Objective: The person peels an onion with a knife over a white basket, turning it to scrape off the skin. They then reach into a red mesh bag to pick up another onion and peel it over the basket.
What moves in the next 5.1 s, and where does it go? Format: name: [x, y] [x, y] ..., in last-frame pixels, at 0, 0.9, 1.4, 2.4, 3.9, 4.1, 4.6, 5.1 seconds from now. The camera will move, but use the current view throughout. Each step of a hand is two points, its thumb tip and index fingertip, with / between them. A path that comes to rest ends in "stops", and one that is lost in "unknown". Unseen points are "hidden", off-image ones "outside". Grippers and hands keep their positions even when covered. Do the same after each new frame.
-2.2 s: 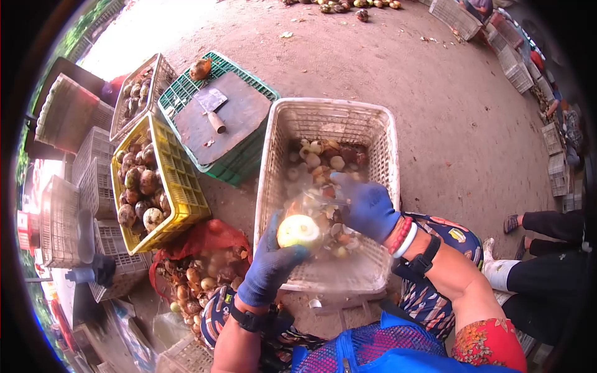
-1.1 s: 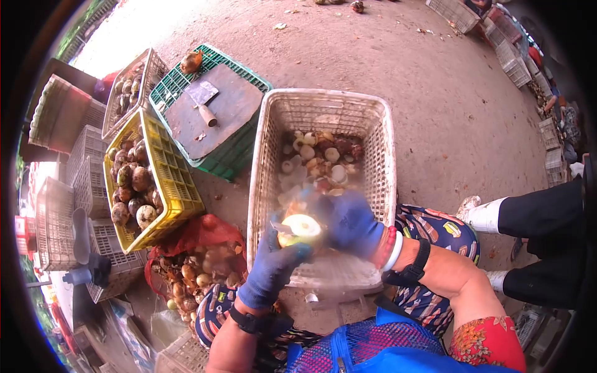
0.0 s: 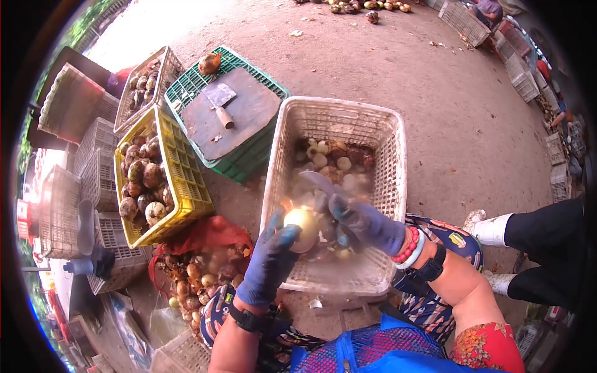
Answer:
pale yellow onion: [300, 229] [292, 231] [297, 208] [276, 210] [292, 213] [303, 222] [307, 229] [287, 212]
curved peeling knife: [334, 192] [324, 239] [320, 245] [295, 278] [329, 190] [324, 202] [325, 211] [338, 188]
left hand: [301, 234]/[302, 208] [281, 218]/[298, 219] [288, 207]/[295, 200] [252, 198]/[278, 194] [304, 230]/[278, 190] [315, 244]/[293, 198] [321, 250]/[299, 204] [278, 228]/[294, 204]
right hand: [327, 204]/[311, 191] [322, 252]/[314, 259] [312, 253]/[303, 258] [299, 282]/[297, 264] [318, 226]/[313, 191] [324, 233]/[315, 203] [326, 233]/[322, 205] [330, 207]/[323, 174]

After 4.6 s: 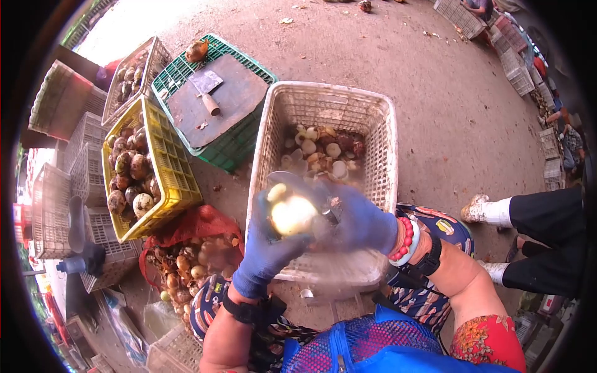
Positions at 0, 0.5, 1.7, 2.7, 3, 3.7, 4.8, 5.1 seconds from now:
pale yellow onion: [293, 214] [272, 197] [316, 195] [299, 209] [305, 199] [291, 206] [238, 216] [134, 286]
curved peeling knife: [312, 196] [326, 171] [322, 163] [311, 178] [320, 173] [300, 193] [334, 169] [332, 174]
left hand: [308, 237]/[285, 188] [263, 214]/[280, 189] [280, 211]/[288, 197] [283, 219]/[289, 209] [279, 207]/[286, 201] [273, 189]/[276, 196] [214, 204]/[245, 174] [110, 293]/[124, 264]
right hand: [314, 219]/[309, 190] [317, 191]/[310, 157] [347, 166]/[308, 188] [317, 189]/[294, 188] [329, 175]/[298, 193] [291, 217]/[301, 202] [326, 195]/[333, 168] [332, 196]/[325, 181]

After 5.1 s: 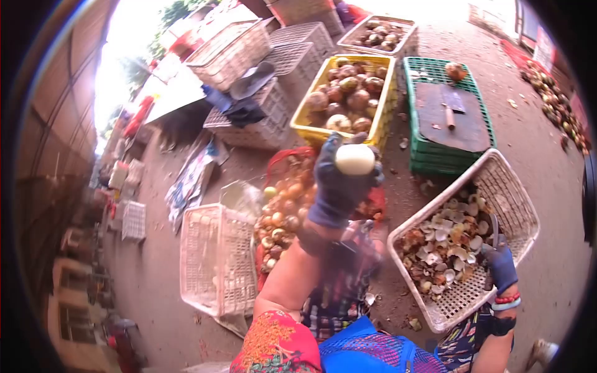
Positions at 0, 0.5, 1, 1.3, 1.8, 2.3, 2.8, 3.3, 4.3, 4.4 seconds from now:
curved peeling knife: [494, 235] [469, 242] [500, 266] hidden hidden hidden hidden [522, 237] [510, 243] [518, 238]
orange-brown onion: hidden hidden hidden hidden hidden [277, 222] [292, 258] [307, 215] [473, 226] [469, 224]
left hand: [328, 140]/[363, 141] [215, 252]/[239, 244] [286, 274]/[278, 272] [282, 254]/[281, 258] [283, 215]/[275, 211] [283, 223]/[272, 216] [296, 256]/[289, 251] [310, 236]/[311, 207] [478, 234]/[476, 220] [473, 234]/[470, 221]
right hand: [485, 247]/[486, 236] [468, 252]/[466, 252] [501, 273]/[497, 267] [547, 280]/[538, 276] [543, 274]/[536, 271] [537, 262]/[529, 261] [534, 255]/[525, 254] [511, 249]/[505, 249] [505, 241]/[496, 241] [511, 236]/[500, 237]

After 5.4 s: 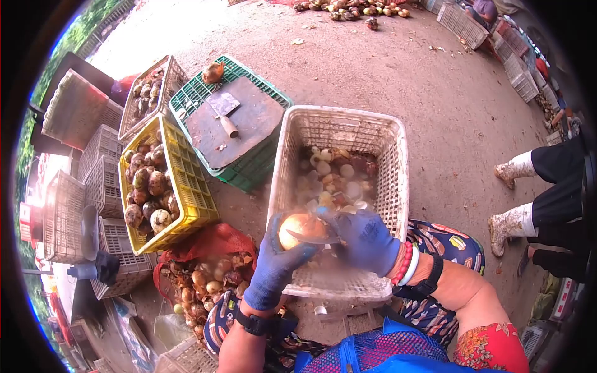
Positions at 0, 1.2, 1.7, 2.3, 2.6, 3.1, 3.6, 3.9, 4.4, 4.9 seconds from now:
curved peeling knife: [326, 241] [352, 194] [339, 204] [337, 202] [315, 229] [321, 244] [324, 252] [320, 245] [329, 225] [339, 201]
orange-brown onion: [302, 233] [313, 218] [320, 223] [268, 238] [275, 241] [291, 231] [291, 230] [285, 233] [297, 229] [300, 218]
left hand: [313, 244]/[301, 212] [317, 248]/[297, 209] [331, 248]/[309, 218] [257, 233]/[266, 211] [292, 247]/[275, 219] [270, 217]/[293, 212] [270, 215]/[291, 207] [282, 230]/[288, 208] [272, 214]/[292, 209] [306, 233]/[299, 215]
right hand: [334, 243]/[323, 208] [332, 218]/[323, 212] [322, 229]/[319, 226] [332, 216]/[324, 228] [325, 239]/[321, 254] [319, 252]/[315, 276] [307, 270]/[300, 261] [317, 261]/[312, 237] [300, 277]/[301, 263] [329, 237]/[315, 215]

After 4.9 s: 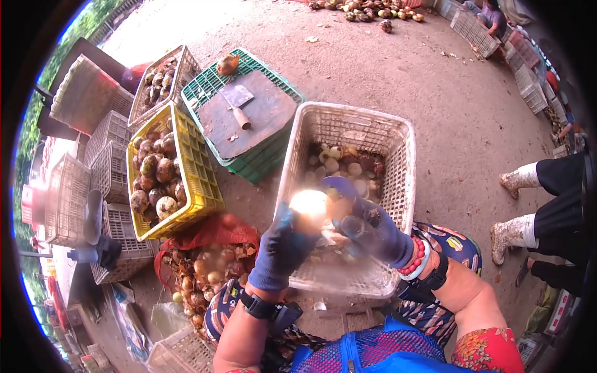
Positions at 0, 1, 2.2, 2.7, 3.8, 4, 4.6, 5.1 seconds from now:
curved peeling knife: [350, 194] [354, 188] [345, 190] [328, 202] [315, 228] [316, 225] [347, 192] [331, 185]
orange-brown onion: [310, 210] [290, 209] [309, 225] [310, 214] [283, 206] [286, 210] [296, 211] [312, 220]
left hand: [314, 224]/[308, 207] [298, 219]/[282, 188] [314, 231]/[313, 212] [295, 208]/[306, 204] [264, 208]/[283, 194] [273, 209]/[287, 196] [283, 208]/[299, 200] [296, 216]/[313, 211]
right hand: [338, 228]/[326, 206] [338, 215]/[337, 190] [349, 215]/[336, 216] [323, 231]/[327, 203] [321, 244]/[326, 206] [323, 246]/[327, 200] [331, 216]/[331, 208] [338, 206]/[344, 200]

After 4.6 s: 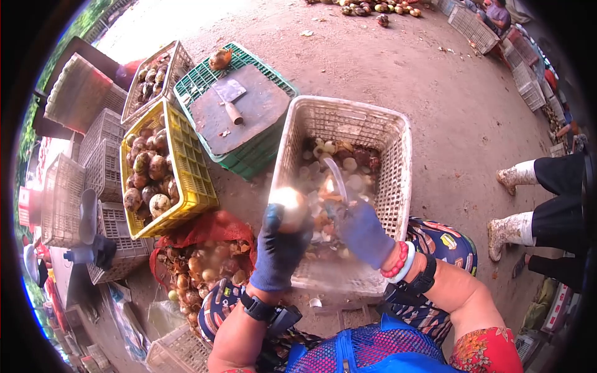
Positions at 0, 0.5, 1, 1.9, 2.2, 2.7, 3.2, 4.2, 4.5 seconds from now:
curved peeling knife: [340, 188] [324, 181] [329, 189] [311, 213] [309, 212] [317, 190] [326, 197] [331, 194] [331, 176]
orange-brown onion: [288, 209] [304, 218] [297, 222] [285, 256] [283, 256] [269, 232] [313, 223] [304, 214] [319, 208]
left hand: [274, 206]/[291, 197] [288, 214]/[306, 208] [285, 223]/[301, 212] [293, 271]/[294, 239] [283, 266]/[289, 242] [273, 243]/[281, 213] [302, 229]/[311, 218] [282, 236]/[292, 215] [276, 234]/[290, 214]
right hand: [324, 214]/[324, 205] [331, 203]/[338, 197] [324, 213]/[320, 209] [323, 227]/[313, 223] [313, 236]/[302, 227] [319, 217]/[322, 196] [317, 238]/[306, 204] [317, 224]/[312, 195] [331, 212]/[317, 190]

